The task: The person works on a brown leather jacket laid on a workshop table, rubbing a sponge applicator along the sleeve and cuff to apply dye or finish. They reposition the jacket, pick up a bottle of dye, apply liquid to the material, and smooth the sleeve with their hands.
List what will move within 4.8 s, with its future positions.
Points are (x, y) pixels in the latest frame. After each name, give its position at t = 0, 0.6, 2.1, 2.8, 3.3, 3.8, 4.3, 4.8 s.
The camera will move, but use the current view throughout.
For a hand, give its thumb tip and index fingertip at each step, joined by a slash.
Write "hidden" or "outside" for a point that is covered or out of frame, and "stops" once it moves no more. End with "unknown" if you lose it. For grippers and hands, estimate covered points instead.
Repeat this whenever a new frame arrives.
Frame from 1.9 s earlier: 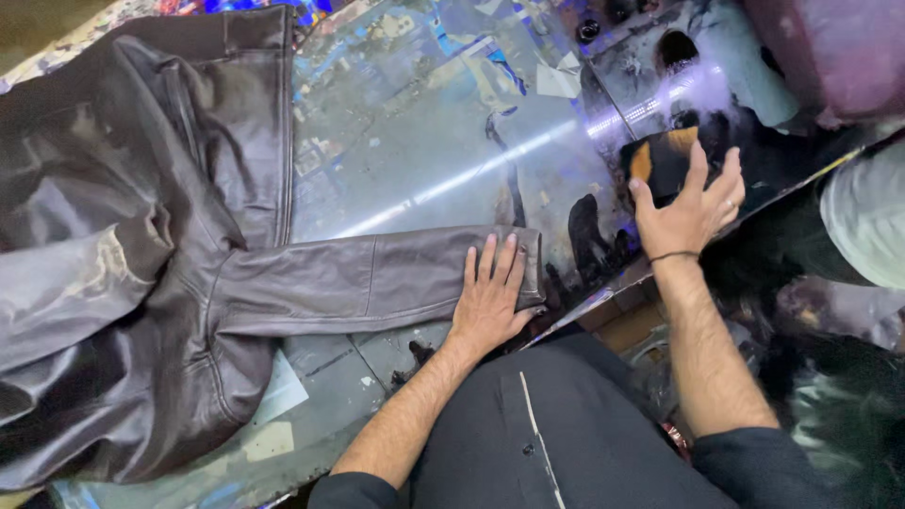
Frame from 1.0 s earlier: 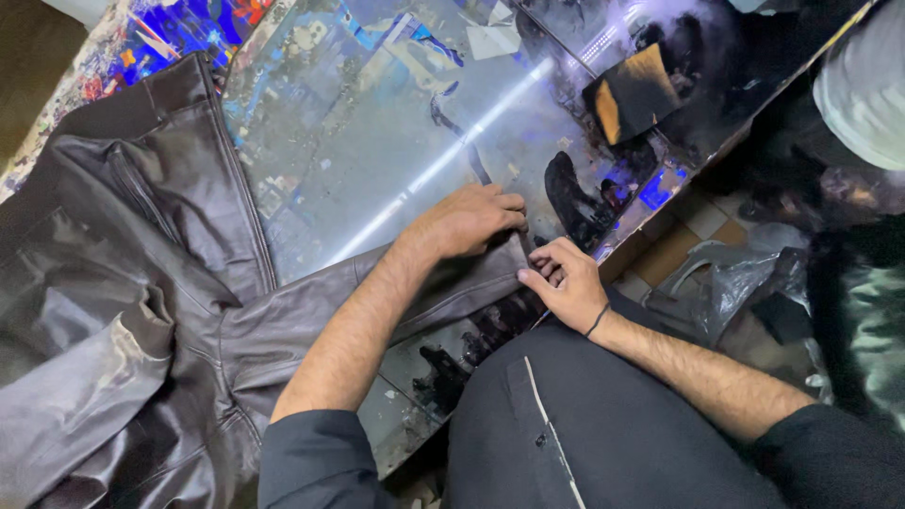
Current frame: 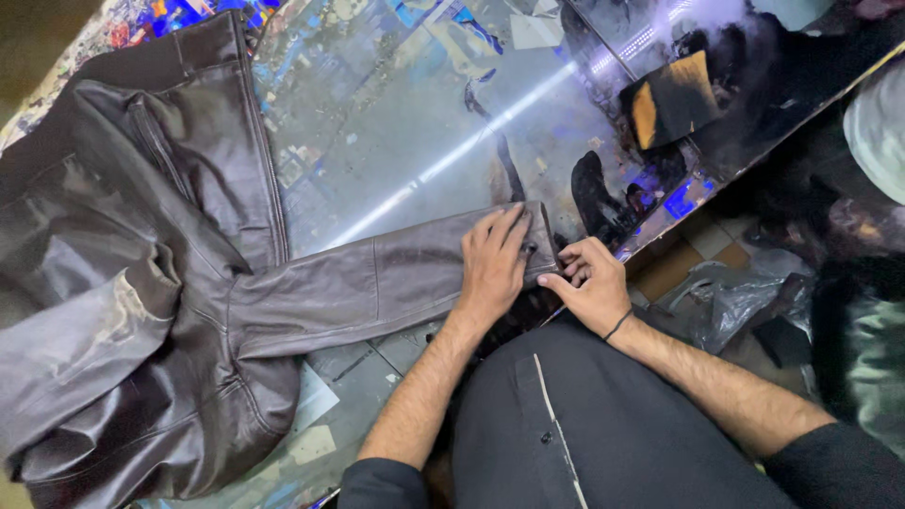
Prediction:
brown leather jacket: (191, 290) (194, 271) (179, 287) (192, 354) (202, 365) (244, 358) (278, 297) (265, 299)
dye-stained orange and black sponge: (670, 100) (670, 100) (670, 100) (670, 100) (670, 100) (670, 100) (737, 47) (687, 10)
left hand: (524, 255)/(529, 212) (512, 229)/(535, 224) (536, 263)/(505, 235) (525, 256)/(502, 236) (536, 254)/(510, 233) (528, 269)/(508, 231) (514, 269)/(504, 236) (509, 261)/(502, 232)
right hand: (544, 276)/(565, 257) (538, 273)/(551, 257) (526, 216)/(502, 210) (516, 210)/(503, 201) (522, 198)/(506, 190) (642, 155)/(661, 112) (724, 82)/(732, 29) (670, 27)/(664, 0)

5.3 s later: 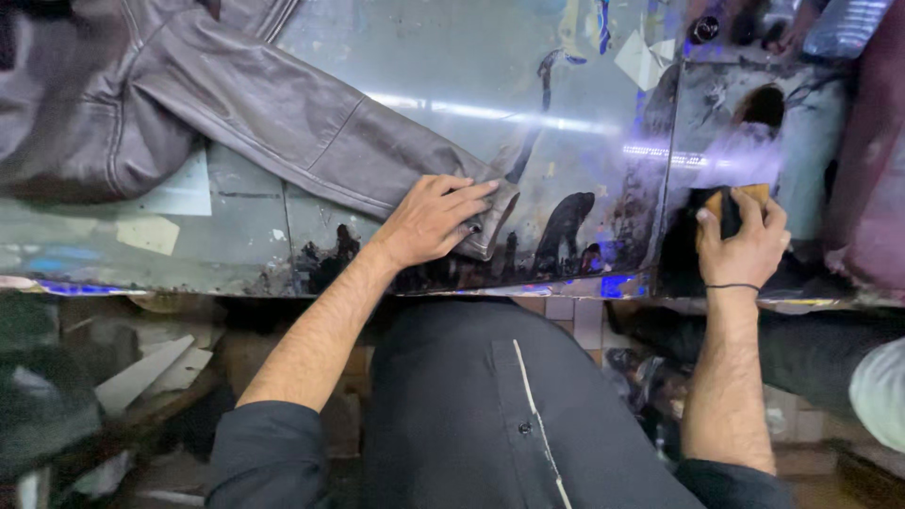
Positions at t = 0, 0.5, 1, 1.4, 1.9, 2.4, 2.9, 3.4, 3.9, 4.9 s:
brown leather jacket: (141, 85) (157, 98) (155, 97) (162, 91) (167, 123) (175, 130) (155, 100) (183, 83) (252, 107) (226, 75)
dye-stained orange and black sponge: (735, 208) (538, 212) (570, 162) (528, 213) (505, 242) (542, 179) (534, 217) (743, 245) (770, 150) (731, 224)
left hand: (464, 233)/(483, 205) (467, 245)/(494, 186) (473, 251)/(498, 182) (469, 252)/(497, 179) (480, 250)/(513, 175) (488, 257)/(523, 172) (479, 257)/(514, 177) (470, 263)/(500, 197) (455, 256)/(489, 201) (452, 253)/(483, 197)
right hand: (706, 219)/(734, 199) (542, 243)/(535, 216) (567, 191)/(556, 174) (536, 235)/(513, 220) (524, 254)/(496, 239) (545, 208)/(527, 191) (554, 244)/(530, 228) (719, 247)/(740, 226) (756, 155)/(783, 139) (709, 221)/(717, 204)

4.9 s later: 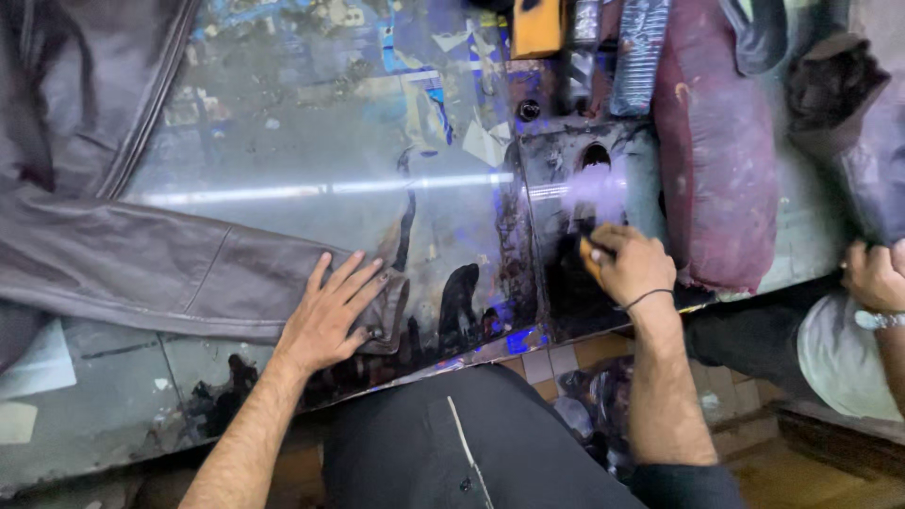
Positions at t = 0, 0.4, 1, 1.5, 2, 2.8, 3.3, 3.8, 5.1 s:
brown leather jacket: (71, 226) (260, 262) outside (10, 269) (36, 282) (26, 283) (6, 261) outside outside
dye-stained orange and black sponge: (600, 252) (586, 237) (561, 267) (401, 312) (418, 260) (443, 232) (446, 224) (406, 287) (537, 223)
left hand: (363, 337)/(379, 277) (366, 328)/(379, 273) (373, 310)/(368, 252) (398, 331)/(404, 257) (399, 335)/(400, 245) (400, 335)/(398, 246) (394, 339)/(396, 253) (392, 337)/(395, 251) (376, 335)/(383, 276)
right hand: (584, 251)/(586, 235) (580, 251)/(581, 234) (551, 272)/(554, 252) (426, 330)/(390, 321) (438, 280)/(408, 269) (449, 262)/(431, 248) (450, 256)/(436, 242) (418, 312)/(395, 306) (522, 240)/(532, 210)

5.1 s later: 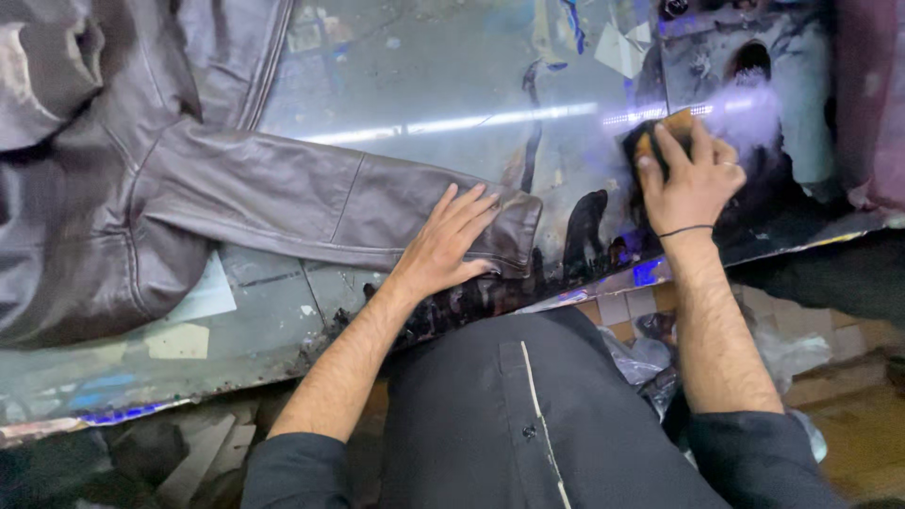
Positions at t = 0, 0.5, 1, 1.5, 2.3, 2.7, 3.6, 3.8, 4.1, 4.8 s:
brown leather jacket: (134, 184) (138, 138) (126, 116) (101, 151) (106, 192) (108, 192) (152, 216) (163, 221) (166, 231) (169, 225)
left hand: (484, 269)/(494, 208) (453, 233)/(461, 224) (448, 257)/(456, 250) (456, 253)/(434, 235) (512, 249)/(495, 225) (522, 239)/(509, 224) (503, 237)/(505, 209) (522, 243)/(508, 219) (531, 243)/(516, 226) (530, 246)/(522, 222)
right hand: (640, 164)/(657, 127) (523, 258)/(521, 236) (511, 253)/(504, 237) (528, 253)/(516, 240) (537, 222)/(541, 211) (528, 207)/(515, 191) (539, 212)/(522, 196) (541, 205)/(521, 196) (549, 206)/(520, 199) (538, 199)/(531, 188)

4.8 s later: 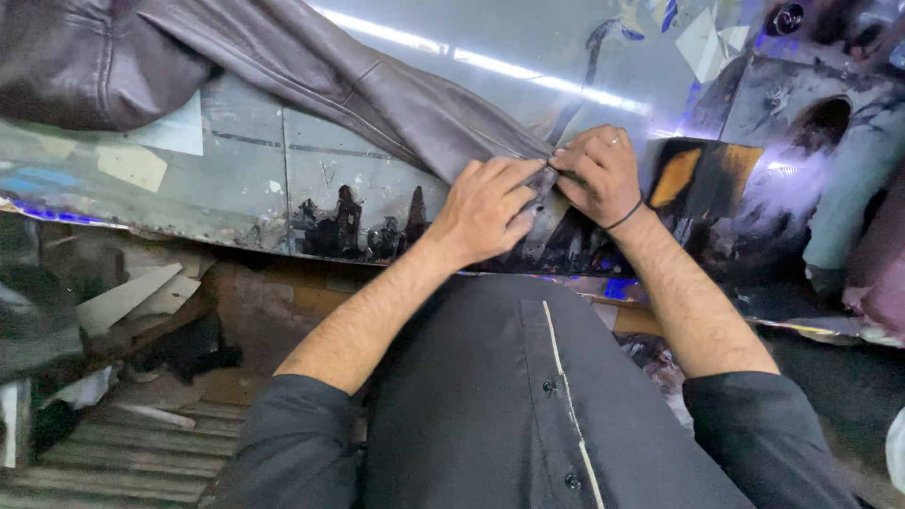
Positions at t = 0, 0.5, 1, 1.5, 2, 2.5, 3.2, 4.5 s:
brown leather jacket: (163, 35) outside outside (156, 14) (163, 16) (182, 35) (204, 64) (208, 51)
dye-stained orange and black sponge: (704, 178) (704, 178) (591, 181) (607, 133) (582, 139) (545, 185) (600, 151) (561, 190)
left hand: (531, 220)/(533, 193) (495, 207)/(516, 186) (501, 210)/(527, 167) (518, 212)/(549, 107) (517, 218)/(560, 109) (528, 219)/(572, 110) (508, 196)/(573, 137) (513, 202)/(583, 149)
right hand: (560, 178)/(558, 163) (661, 207)/(722, 179) (592, 208)/(596, 182) (596, 167)/(588, 142) (569, 181)/(561, 159) (571, 217)/(543, 196) (596, 195)/(591, 161) (561, 239)/(546, 209)

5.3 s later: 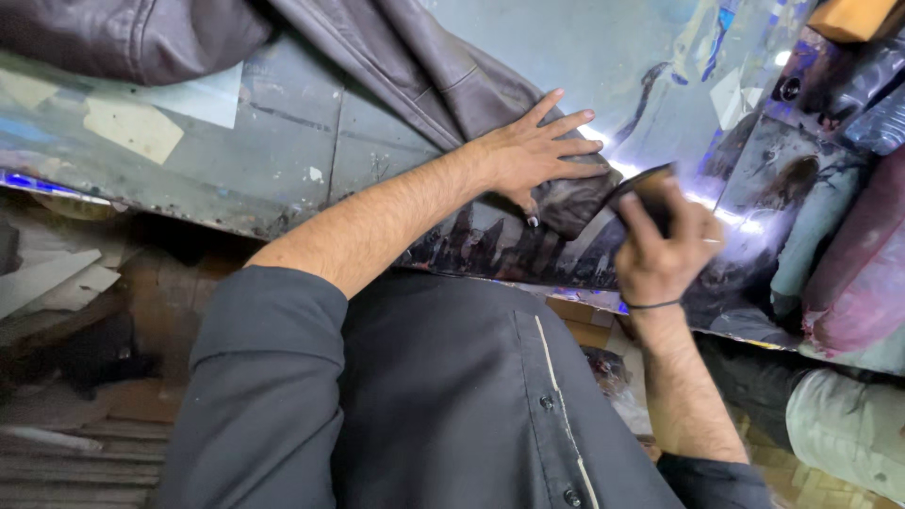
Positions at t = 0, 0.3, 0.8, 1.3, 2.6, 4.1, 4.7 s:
brown leather jacket: (226, 21) (217, 4) outside outside outside outside outside
dye-stained orange and black sponge: (645, 198) (645, 179) (605, 182) (600, 176) (596, 156) (708, 198) (708, 198)
left hand: (526, 217)/(601, 169) (525, 216)/(597, 155) (515, 217)/(586, 148) (509, 220)/(577, 147) (492, 220)/(553, 147) (540, 236)/(559, 210) (521, 233)/(537, 211)
right hand: (621, 228)/(609, 209) (626, 209)/(612, 187) (625, 197)/(612, 180) (605, 201)/(586, 184) (596, 178)/(596, 164) (563, 188)/(567, 168) (547, 200)/(563, 182)

